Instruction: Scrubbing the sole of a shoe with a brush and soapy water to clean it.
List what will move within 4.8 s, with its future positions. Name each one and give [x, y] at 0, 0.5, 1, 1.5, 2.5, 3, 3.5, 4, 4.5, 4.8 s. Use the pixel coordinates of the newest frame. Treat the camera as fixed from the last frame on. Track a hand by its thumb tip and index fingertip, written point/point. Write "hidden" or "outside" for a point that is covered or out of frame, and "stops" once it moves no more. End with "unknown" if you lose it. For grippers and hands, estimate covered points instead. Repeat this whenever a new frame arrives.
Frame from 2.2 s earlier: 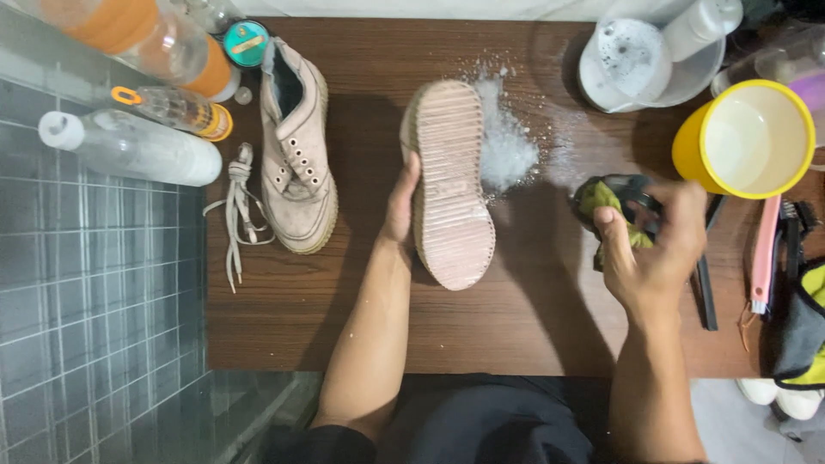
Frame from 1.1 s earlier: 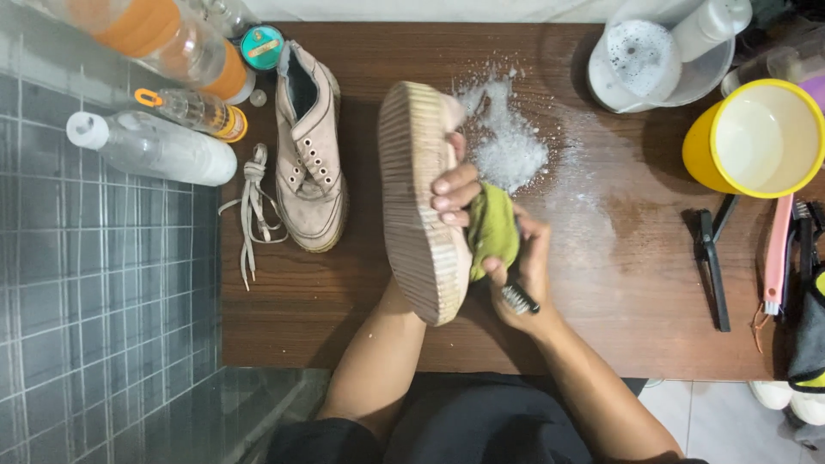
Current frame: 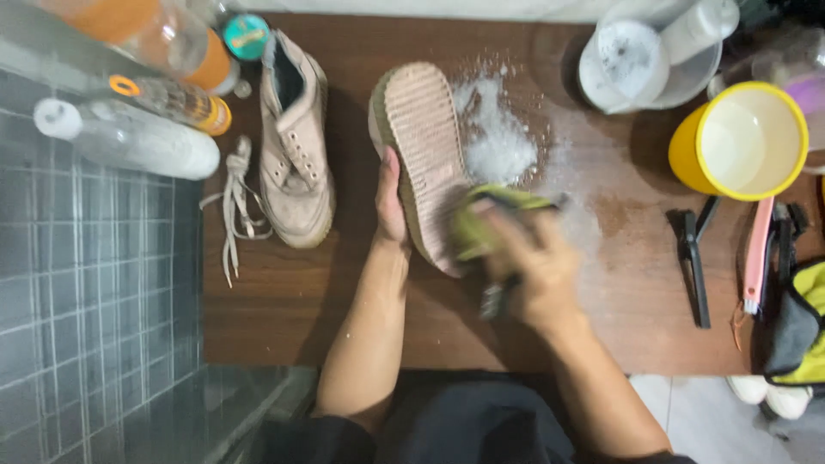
pink sneaker with ribbed sole: [423, 168] [428, 173] [426, 166] [431, 156] [431, 153] [410, 158] [418, 154] stops
green and grey cloth: [487, 226] [495, 223] [460, 222] [456, 225] [476, 221] [542, 244] [473, 260] [486, 253] [469, 249] [508, 240]
slim black scrubbing brush: [518, 260] [533, 239] [499, 243] [490, 261] [504, 258] [576, 278] [503, 282] [525, 257] [500, 277] [544, 248]
left hand: [383, 151]/[415, 119] [422, 158]/[433, 113] [402, 153]/[417, 120] [391, 139]/[420, 110] [396, 133]/[427, 109] [352, 145]/[419, 101] [369, 149]/[394, 112] [374, 151]/[396, 115] [379, 147]/[395, 110] [366, 153]/[388, 114]
right hand: [487, 237]/[486, 206] [492, 227]/[486, 205] [460, 234]/[453, 209] [463, 243]/[456, 218] [478, 244]/[471, 220] [552, 247]/[567, 223] [476, 263]/[473, 242] [490, 244]/[486, 224] [476, 263]/[469, 242] [515, 235]/[517, 214]

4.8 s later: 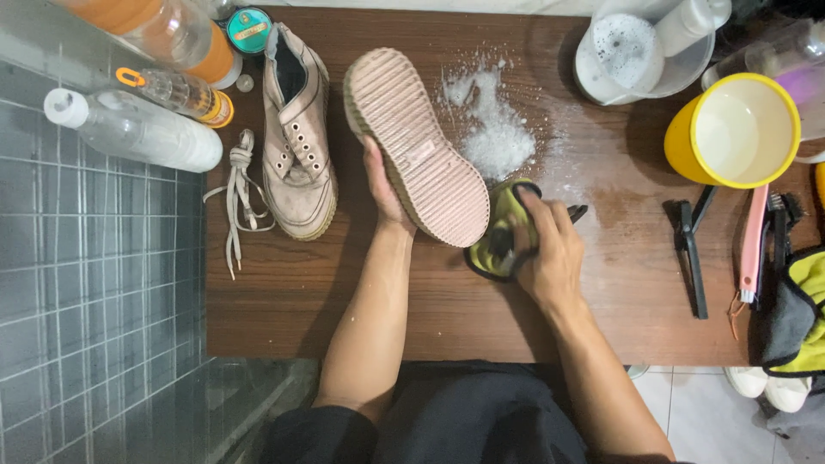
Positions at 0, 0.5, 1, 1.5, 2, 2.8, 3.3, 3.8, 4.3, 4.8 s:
pink sneaker with ribbed sole: [415, 147] [391, 146] [428, 140] [422, 148] [424, 140] [406, 153] [418, 137] [406, 138] stops
green and grey cloth: [504, 229] [503, 237] [381, 258] [445, 292] [431, 215] [590, 215] [611, 217] stops
slim black scrubbing brush: [539, 237] [535, 267] [415, 284] [509, 313] [463, 256] [633, 237] [591, 200] [484, 171] [542, 137] [482, 183]
left hand: [363, 143]/[385, 106] [335, 137]/[380, 89] [375, 123]/[396, 96] [368, 134]/[396, 99] [393, 140]/[407, 114] [350, 135]/[416, 99] [373, 128]/[405, 96] [365, 122]/[391, 92] [363, 126]/[395, 103] [364, 128]/[393, 100]
right hand: [511, 225]/[513, 204] [505, 256]/[510, 231] [379, 293]/[360, 270] [458, 318]/[441, 278] [422, 253]/[413, 223] [609, 207]/[622, 180] [550, 189]/[561, 182] [442, 185]/[460, 178] [480, 148]/[503, 149] [446, 183]/[463, 183]

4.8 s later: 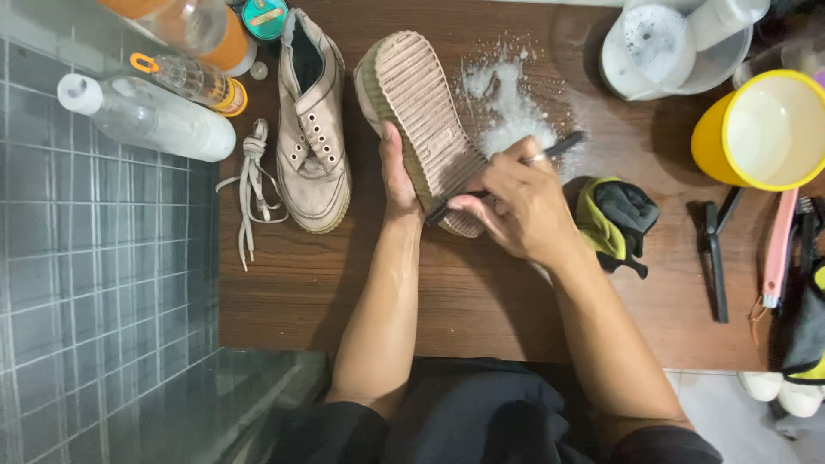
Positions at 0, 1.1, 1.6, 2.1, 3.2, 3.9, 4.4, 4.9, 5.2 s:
slim black scrubbing brush: [503, 179] [594, 182] [584, 179] [559, 179] [514, 193] [536, 183] [578, 174] [460, 308] [446, 309]
left hand: [382, 121]/[411, 92] [354, 130]/[374, 93] [373, 121]/[392, 89] [374, 128]/[391, 91] [374, 129]/[404, 104] [373, 133]/[402, 100] [372, 126]/[403, 98] [349, 126]/[382, 83] [352, 126]/[383, 85]
right hand: [465, 179]/[482, 179] [546, 185]/[564, 184] [530, 202]/[539, 198] [515, 201]/[524, 199] [486, 212]/[486, 215] [498, 205]/[502, 207] [534, 182]/[540, 182] [427, 294]/[428, 275] [420, 289]/[419, 287]

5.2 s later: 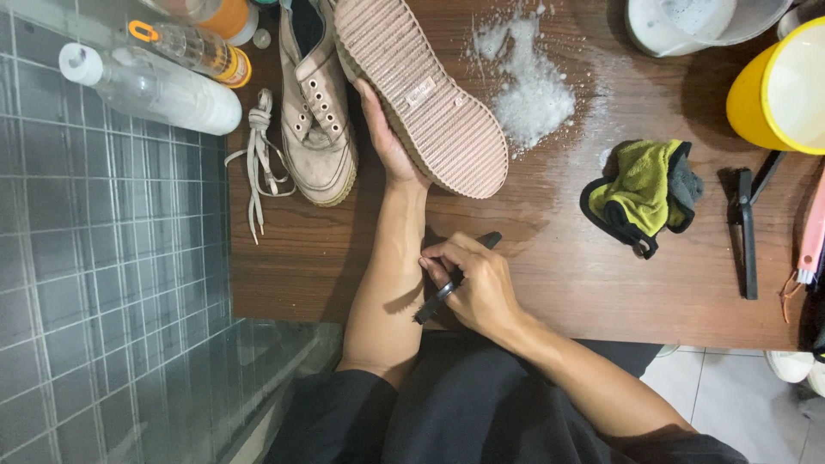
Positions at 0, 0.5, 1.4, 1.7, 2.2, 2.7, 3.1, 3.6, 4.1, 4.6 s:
pink sneaker with ribbed sole: [420, 93] [415, 92] [415, 88] [421, 90] [441, 101] [442, 104] [441, 105] [441, 111] [437, 106] [442, 104]
slim black scrubbing brush: [455, 280] [593, 191] [543, 147] [568, 136] outside outside outside outside [513, 40] [490, 58]
left hand: [356, 89]/[389, 44] [354, 89]/[401, 45] [367, 91]/[391, 45] [366, 90]/[392, 49] [388, 91]/[421, 59] [387, 85]/[428, 51] [387, 83]/[429, 51] [381, 87]/[442, 57] [378, 77]/[408, 46] [390, 80]/[410, 47]
right hand: [428, 259]/[428, 257] [586, 145]/[590, 163] [518, 159]/[518, 161] [521, 156]/[523, 156] [797, 18]/outside [746, 1]/outside outside outside [471, 37]/[505, 60] [449, 58]/[484, 87]

